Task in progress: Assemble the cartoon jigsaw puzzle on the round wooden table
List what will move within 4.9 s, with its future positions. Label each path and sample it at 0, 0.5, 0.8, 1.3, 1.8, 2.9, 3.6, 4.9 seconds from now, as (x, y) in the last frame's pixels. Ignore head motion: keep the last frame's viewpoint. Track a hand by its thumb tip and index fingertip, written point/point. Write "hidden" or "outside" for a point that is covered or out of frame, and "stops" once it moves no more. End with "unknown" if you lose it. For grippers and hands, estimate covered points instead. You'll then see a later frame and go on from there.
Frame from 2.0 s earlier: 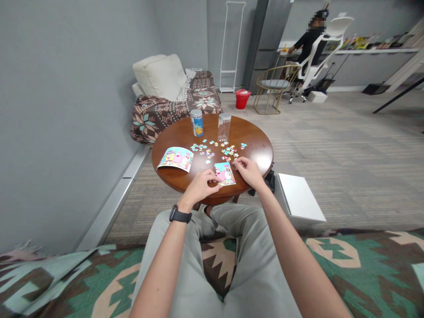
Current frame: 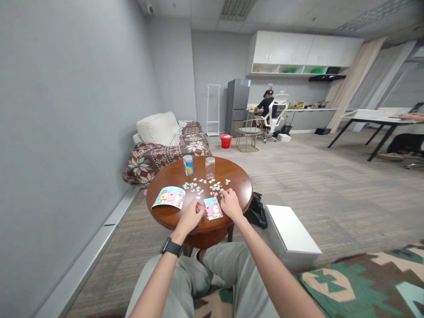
left hand: (200, 208)/(202, 208) (196, 205)/(198, 207) (198, 206)/(200, 208) (198, 207)/(200, 204) (197, 207)/(200, 202) (196, 207)/(200, 200) stops

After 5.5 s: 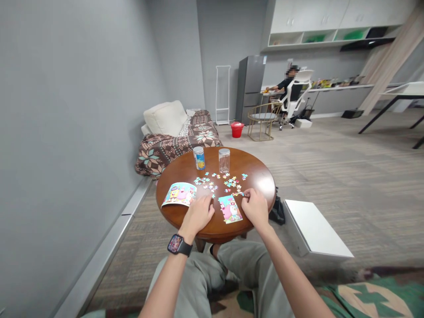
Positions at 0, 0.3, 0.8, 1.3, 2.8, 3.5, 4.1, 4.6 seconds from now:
left hand: (210, 205)/(213, 198) (210, 206)/(214, 199) (211, 206)/(213, 198) (210, 206)/(212, 199) (210, 205)/(212, 197) (210, 206)/(213, 203) (208, 209)/(210, 208) (210, 209)/(210, 211)
right hand: (248, 199)/(244, 196) (247, 198)/(243, 196) (245, 197)/(242, 193) (245, 197)/(241, 194) (238, 197)/(236, 194) (238, 197)/(236, 199) (213, 209)/(208, 209) (246, 191)/(243, 188)

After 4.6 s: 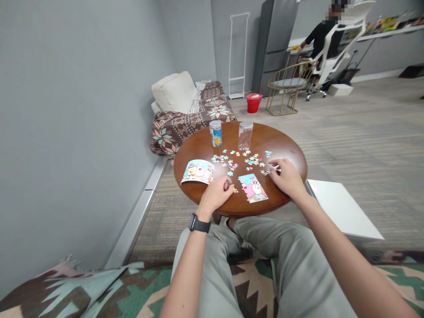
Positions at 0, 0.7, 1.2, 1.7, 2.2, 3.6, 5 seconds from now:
left hand: (230, 187)/(230, 189) (233, 186)/(234, 190) (234, 187)/(234, 188) (231, 184)/(228, 174) (232, 184)/(227, 177) (228, 175)/(225, 172) (243, 186)/(241, 188)
right hand: (271, 169)/(267, 166) (270, 170)/(268, 168) (273, 172)/(268, 170) (275, 172)/(269, 170) (275, 170)/(270, 170) (271, 163)/(265, 164) (241, 186)/(241, 190)

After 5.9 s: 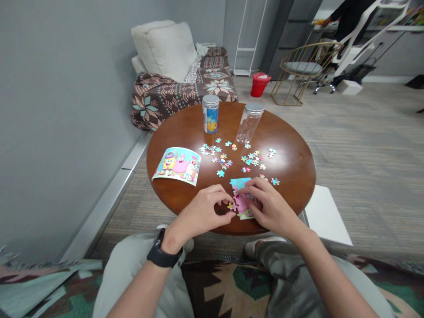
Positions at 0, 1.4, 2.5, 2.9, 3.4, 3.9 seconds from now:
left hand: (232, 212)/(236, 208) (223, 198)/(226, 197) (220, 195)/(224, 193) (218, 195)/(223, 193) stops
right hand: (250, 200)/(236, 195) (250, 200)/(237, 196) (248, 199)/(237, 197) (250, 197)/(239, 195) (231, 146)/(232, 148) (233, 153)/(230, 152)

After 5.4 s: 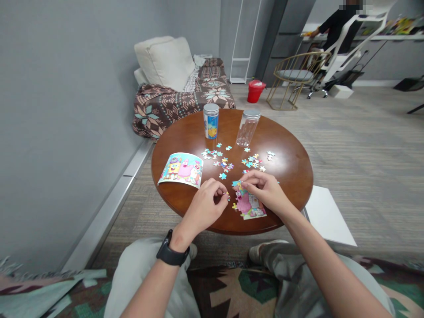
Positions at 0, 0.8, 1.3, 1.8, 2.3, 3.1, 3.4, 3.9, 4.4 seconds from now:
yellow multicolored jigsaw piece: (228, 197) (228, 198) (228, 198) (228, 198) (229, 196) (229, 196) (229, 196) (226, 190) (226, 186)
yellow and pink jigsaw piece: (240, 182) (234, 197) stops
left hand: (225, 195)/(226, 197) (235, 209)/(230, 202) (235, 209)/(230, 202) (236, 209)/(229, 202) (234, 208)/(235, 200) (228, 192)/(224, 188) (224, 187)/(221, 185) (227, 192)/(225, 191) (224, 188)/(224, 186)
right hand: (240, 183)/(241, 185) (237, 195)/(231, 198) (236, 195)/(233, 199) (245, 181)/(241, 185) (272, 171)/(267, 173) (258, 156)/(254, 155) (254, 158)/(254, 157) (254, 158)/(254, 153) (260, 155)/(257, 151)

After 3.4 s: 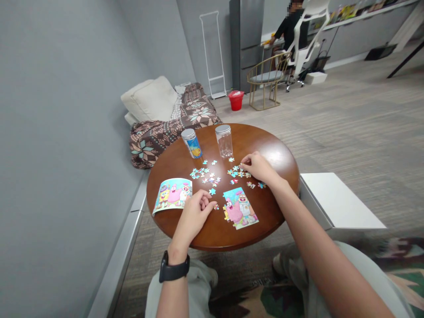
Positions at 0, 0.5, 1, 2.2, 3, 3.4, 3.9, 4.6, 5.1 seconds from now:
yellow and white jigsaw piece: hidden hidden hidden (243, 179) (220, 194) (222, 206) (222, 210) stops
left hand: (215, 202)/(211, 201) (218, 207)/(217, 206) (215, 203)/(215, 201) (212, 196)/(213, 201) (217, 196)/(218, 198) (220, 205)/(222, 207) (221, 209)/(222, 212) (223, 212)/(225, 211) (223, 214)/(224, 213)
right hand: (240, 165)/(240, 164) (240, 165)/(240, 161) (243, 162)/(240, 158) (244, 180)/(242, 179) (222, 193)/(221, 195) (234, 179)/(231, 181) (234, 181)/(232, 184) stops

